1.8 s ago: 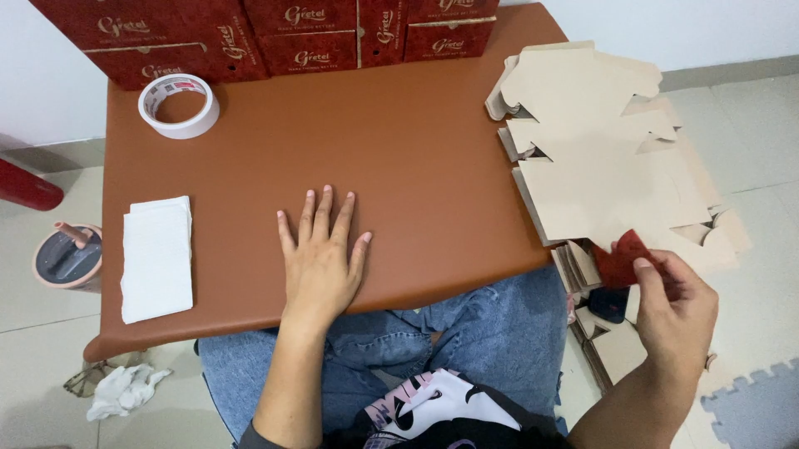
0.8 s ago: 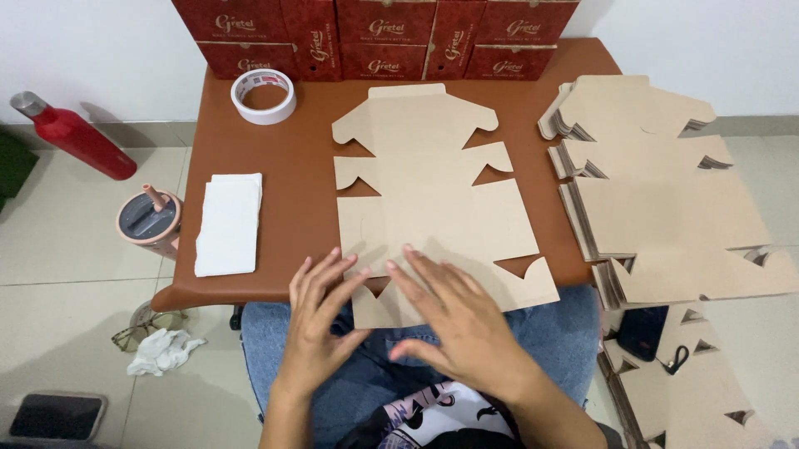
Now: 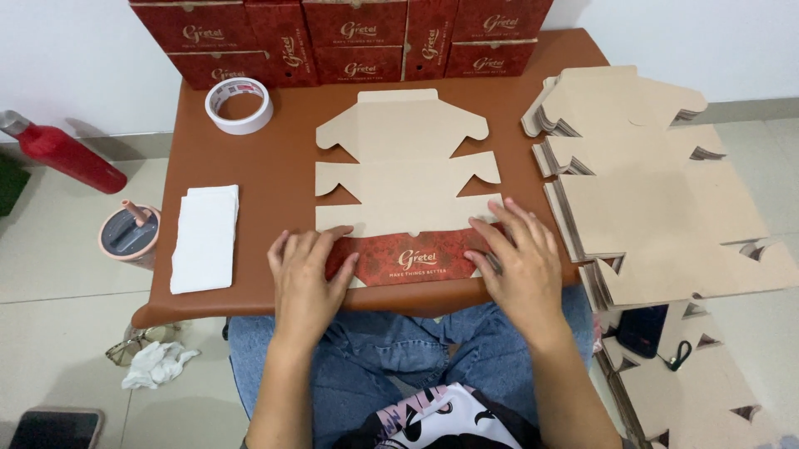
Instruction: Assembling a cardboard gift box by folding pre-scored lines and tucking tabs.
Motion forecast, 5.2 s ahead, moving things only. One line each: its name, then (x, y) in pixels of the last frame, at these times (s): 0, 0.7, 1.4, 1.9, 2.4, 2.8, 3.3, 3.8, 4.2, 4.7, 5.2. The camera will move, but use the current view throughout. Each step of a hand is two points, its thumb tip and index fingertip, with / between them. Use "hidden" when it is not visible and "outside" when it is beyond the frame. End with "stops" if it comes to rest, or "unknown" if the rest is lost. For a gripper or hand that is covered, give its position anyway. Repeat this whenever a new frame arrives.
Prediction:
red and tan cardboard gift box blank: (407, 193) (416, 187) (414, 193) (412, 231) (404, 223) (408, 221) (407, 221) (415, 182) (418, 244) (407, 216) (412, 217)
left hand: (353, 260)/(351, 230) (342, 255)/(345, 237) (383, 324)/(363, 232) (322, 265)/(320, 256) (337, 237)/(291, 206) (318, 238)/(304, 214) (347, 224)/(310, 183) (318, 196)/(323, 179) (342, 291)/(347, 267) (344, 220)/(334, 202) (332, 220)/(336, 209)
right hand: (470, 254)/(472, 223) (329, 304)/(352, 241) (454, 301)/(476, 238) (503, 264)/(531, 221) (461, 242)/(460, 211) (327, 280)/(320, 225) (464, 232)/(491, 184) (502, 183)/(482, 156) (509, 272)/(479, 249) (469, 207)/(461, 180) (338, 255)/(343, 205)

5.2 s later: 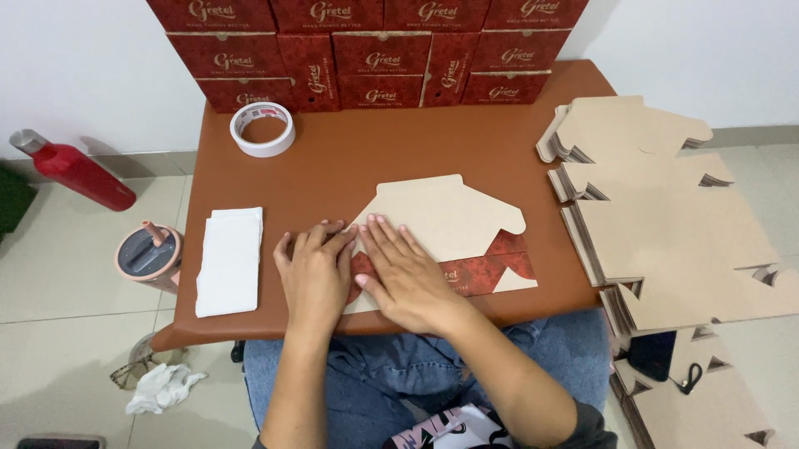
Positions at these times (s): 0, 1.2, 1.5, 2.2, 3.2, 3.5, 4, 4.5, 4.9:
red and tan cardboard gift box blank: (431, 243) (435, 247) (428, 246) (453, 229) (427, 223) (420, 226) (423, 225) (422, 229) (441, 215)
left hand: (352, 246)/(356, 235) (395, 239)/(384, 211) (391, 235)/(379, 203) (360, 223)/(353, 162) (361, 214)/(383, 185) (370, 204)/(380, 190) (377, 209)/(374, 169) (381, 208)/(386, 170) (374, 236)/(349, 195)
right hand: (360, 281)/(363, 231) (400, 224)/(388, 189) (497, 224)/(473, 193) (516, 168)/(518, 148) (491, 222)/(456, 199) (459, 213)/(449, 197) (387, 200)/(390, 169) (459, 210)/(462, 203) (507, 235)/(495, 241)

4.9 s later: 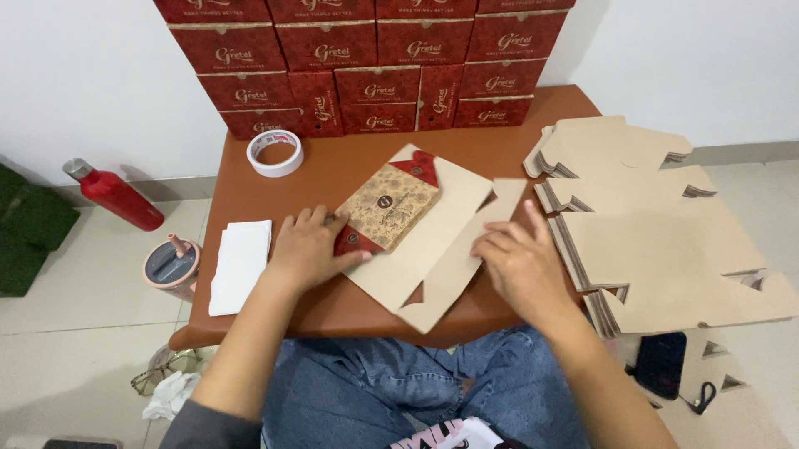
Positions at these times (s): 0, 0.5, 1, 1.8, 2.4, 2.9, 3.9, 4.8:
red and tan cardboard gift box blank: (427, 234) (425, 250) (426, 249) (408, 242) (395, 245) stops
left hand: (366, 256)/(344, 219) (400, 271)/(372, 244) (415, 273)/(386, 233) (415, 342)/(391, 286) (411, 328)/(384, 298) (456, 306)/(474, 271) (415, 320)/(419, 281) (376, 293)/(398, 272)
right hand: (488, 251)/(478, 257) (491, 279)/(490, 247) (508, 295)/(497, 268) (496, 337)/(507, 274) (526, 305)/(510, 292) (497, 266)/(500, 241) (496, 304)/(502, 264) (404, 320)/(401, 280)

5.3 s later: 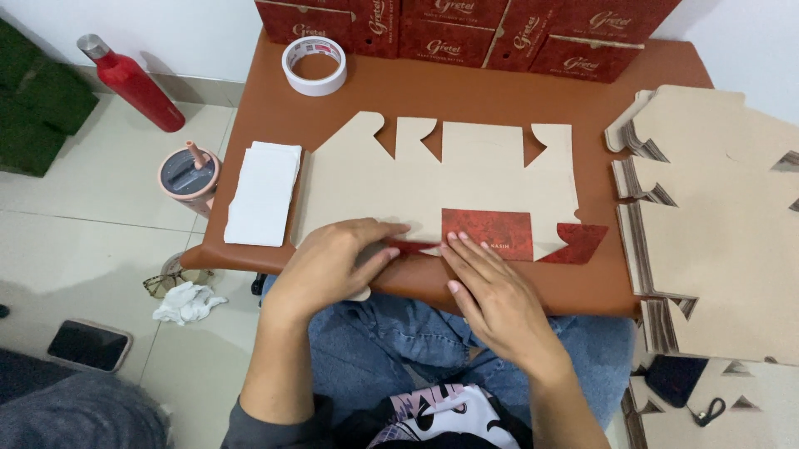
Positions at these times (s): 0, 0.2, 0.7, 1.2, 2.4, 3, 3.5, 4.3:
red and tan cardboard gift box blank: (439, 196) (438, 199) (434, 192) (430, 192) (431, 191) (445, 216) (452, 205) (446, 202)
left hand: (390, 255)/(400, 235) (392, 254)/(400, 176) (371, 247)/(387, 237) (323, 235)/(326, 185) (361, 227)/(368, 189) (399, 272)/(375, 201) (390, 301)/(403, 290) (338, 190)/(364, 172)
right hand: (453, 285)/(440, 248) (444, 291)/(429, 253) (397, 286)/(382, 248) (392, 293)/(375, 247) (509, 234)/(512, 211) (521, 318)/(511, 301) (631, 211)/(614, 173) (541, 279)/(538, 265)

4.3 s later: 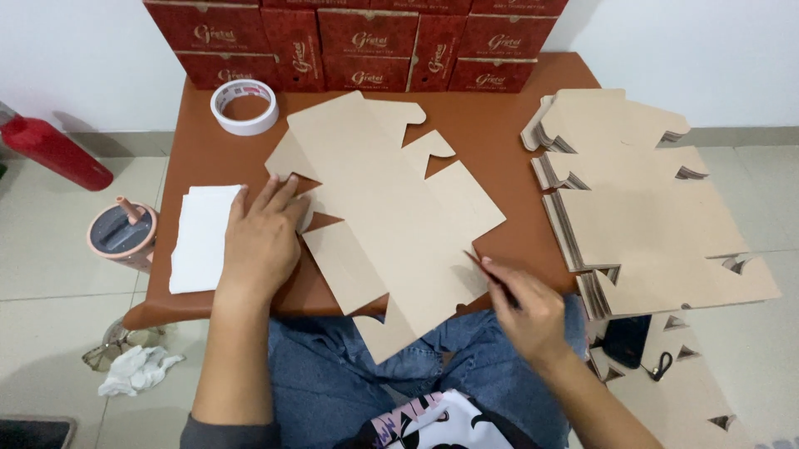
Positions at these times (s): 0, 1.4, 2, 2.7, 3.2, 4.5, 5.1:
red and tan cardboard gift box blank: (390, 218) (375, 210) (355, 228) (350, 229) (346, 225) (341, 223) (351, 243)
left hand: (281, 224)/(305, 202) (413, 336)/(434, 294) (423, 334)/(401, 274) (418, 332)/(399, 274) (420, 331)/(401, 274) (416, 328)/(396, 272) (319, 382)/(333, 364)
right hand: (490, 277)/(484, 263) (490, 239)/(491, 229) (418, 309)/(418, 265) (445, 181)/(450, 169) (387, 218)/(395, 180) (360, 108)/(366, 102) (460, 325)/(455, 289)

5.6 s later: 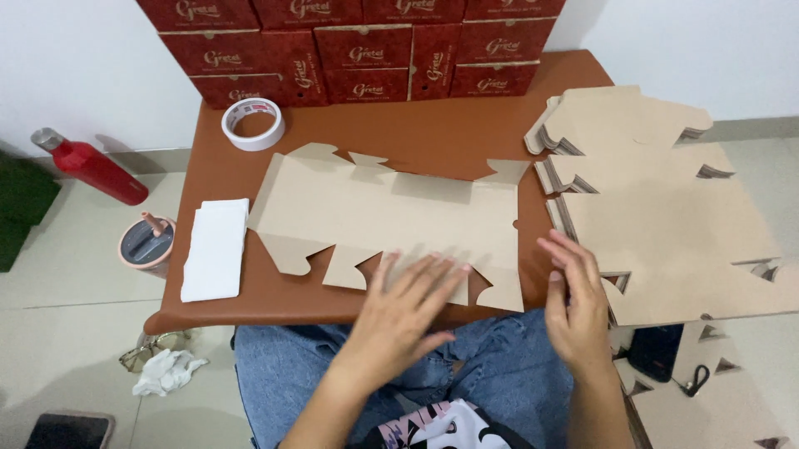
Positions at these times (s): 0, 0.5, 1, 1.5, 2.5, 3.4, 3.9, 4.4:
red and tan cardboard gift box blank: (393, 224) (399, 213) (391, 212) (385, 214) (403, 218) (391, 213) (397, 209) (399, 208)
left hand: (448, 339)/(467, 269) (428, 259)/(436, 252) (425, 246)/(433, 239) (424, 248)/(432, 241) (334, 253)/(364, 253) (361, 309)/(360, 307) (384, 298)/(386, 275) (373, 290)/(372, 264)
right hand: (556, 274)/(537, 240) (529, 274)/(514, 270) (504, 254)/(502, 249) (498, 253)/(495, 251) (543, 304)/(497, 298) (420, 266)/(428, 264) (423, 270)/(420, 271) (444, 244)/(462, 200)

